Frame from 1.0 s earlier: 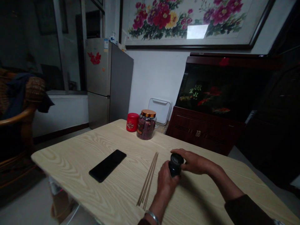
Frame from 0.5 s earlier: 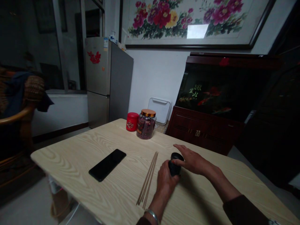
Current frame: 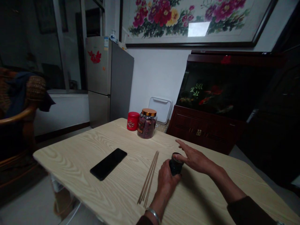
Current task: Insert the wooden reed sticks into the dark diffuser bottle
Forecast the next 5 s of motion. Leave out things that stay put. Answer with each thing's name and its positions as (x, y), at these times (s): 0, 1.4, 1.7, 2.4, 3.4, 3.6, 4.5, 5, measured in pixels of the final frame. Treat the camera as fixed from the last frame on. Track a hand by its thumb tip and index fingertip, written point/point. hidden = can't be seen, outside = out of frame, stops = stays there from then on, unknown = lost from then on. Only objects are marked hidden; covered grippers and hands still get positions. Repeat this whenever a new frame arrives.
dark glass diffuser bottle: (175, 168) (180, 176) (180, 176) (180, 176) (178, 174) stops
round dark bottle cap: (178, 157) (185, 163) (185, 163) (185, 163) (181, 160) stops
left hand: (179, 175)/(173, 163) (180, 190)/(174, 196) (182, 138)/(179, 160) (165, 119)/(166, 139) (186, 166)/(181, 156) (188, 170)/(180, 152) (194, 166)/(180, 152) (191, 165)/(178, 154)
right hand: (175, 156)/(176, 141) (191, 177)/(194, 192) (220, 144)/(215, 169) (230, 128)/(224, 152) unknown

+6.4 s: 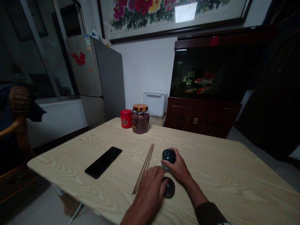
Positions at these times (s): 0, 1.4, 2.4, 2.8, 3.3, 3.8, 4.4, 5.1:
wooden reed stick: hidden (151, 161) (157, 128) (160, 126) (167, 134) (169, 136) stops
wooden reed stick: hidden hidden hidden hidden hidden hidden (154, 163) (154, 150)
left hand: (165, 181)/(167, 171) (152, 160)/(149, 157) (160, 130)/(158, 131) (163, 129)/(161, 129) (168, 136)/(168, 137) (168, 146)/(168, 144) (155, 163)/(153, 160) (155, 148)/(154, 149)

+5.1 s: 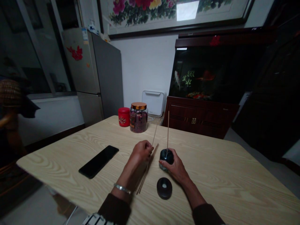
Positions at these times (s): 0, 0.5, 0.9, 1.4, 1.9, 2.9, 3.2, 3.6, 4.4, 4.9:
wooden reed stick: (151, 150) (159, 126) (164, 131) (166, 137) hidden hidden hidden hidden hidden hidden
wooden reed stick: hidden hidden hidden hidden hidden (154, 146) (157, 127) (161, 129) (165, 137) (165, 137)
left hand: (153, 147)/(151, 149) (164, 131)/(161, 130) (167, 138)/(166, 137) (167, 149)/(167, 149) (151, 156)/(147, 156) (154, 138)/(152, 140) (159, 127)/(157, 127) (163, 132)/(162, 132) (151, 159)/(150, 155) (147, 163)/(148, 162)

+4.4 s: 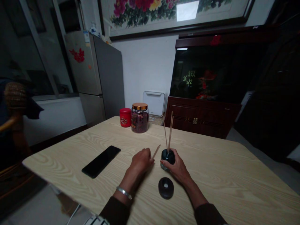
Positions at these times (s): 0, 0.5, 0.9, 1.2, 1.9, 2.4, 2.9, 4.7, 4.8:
wooden reed stick: hidden (150, 164) (153, 149) (157, 133) (164, 128) (165, 138) hidden hidden hidden
left hand: (153, 159)/(152, 155) (149, 163)/(149, 162) (153, 149)/(152, 151) (158, 131)/(156, 132) (165, 132)/(165, 133) (160, 152)/(161, 150) (150, 164)/(150, 163) unknown

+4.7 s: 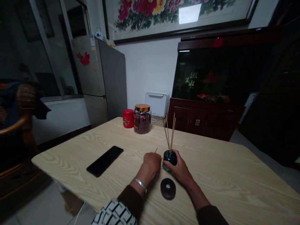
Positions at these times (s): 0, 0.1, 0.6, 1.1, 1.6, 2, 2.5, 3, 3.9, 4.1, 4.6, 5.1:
wooden reed stick: hidden (151, 164) (156, 151) (157, 130) (166, 133) (168, 139) hidden hidden hidden hidden hidden hidden
wooden reed stick: hidden hidden (146, 163) (146, 163) (146, 163) (146, 163) (146, 164) (144, 163) (158, 131) (157, 129) (159, 129) (161, 130)

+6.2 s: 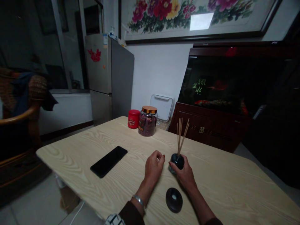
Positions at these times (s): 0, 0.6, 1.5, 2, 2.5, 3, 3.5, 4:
dark glass diffuser bottle: (176, 163) (173, 151) (174, 157) (174, 157) (174, 152) (177, 159) stops
bunch of wooden reed sticks: (181, 141) (179, 131) (179, 130) (179, 130) (179, 130) (179, 130) (188, 126) (160, 154)
left hand: (163, 155)/(163, 160) (165, 163)/(166, 165) (171, 133)/(173, 102) (166, 132)/(170, 117) (162, 160)/(165, 158) (177, 152)/(176, 145) (185, 134)/(184, 139) (156, 158)/(154, 160)
right hand: (171, 162)/(178, 155) (174, 155)/(180, 150) (275, 129)/(261, 89) (232, 135)/(214, 114) (174, 151)/(178, 145) (172, 160)/(176, 151) (174, 161)/(179, 152) (175, 162)/(179, 152)

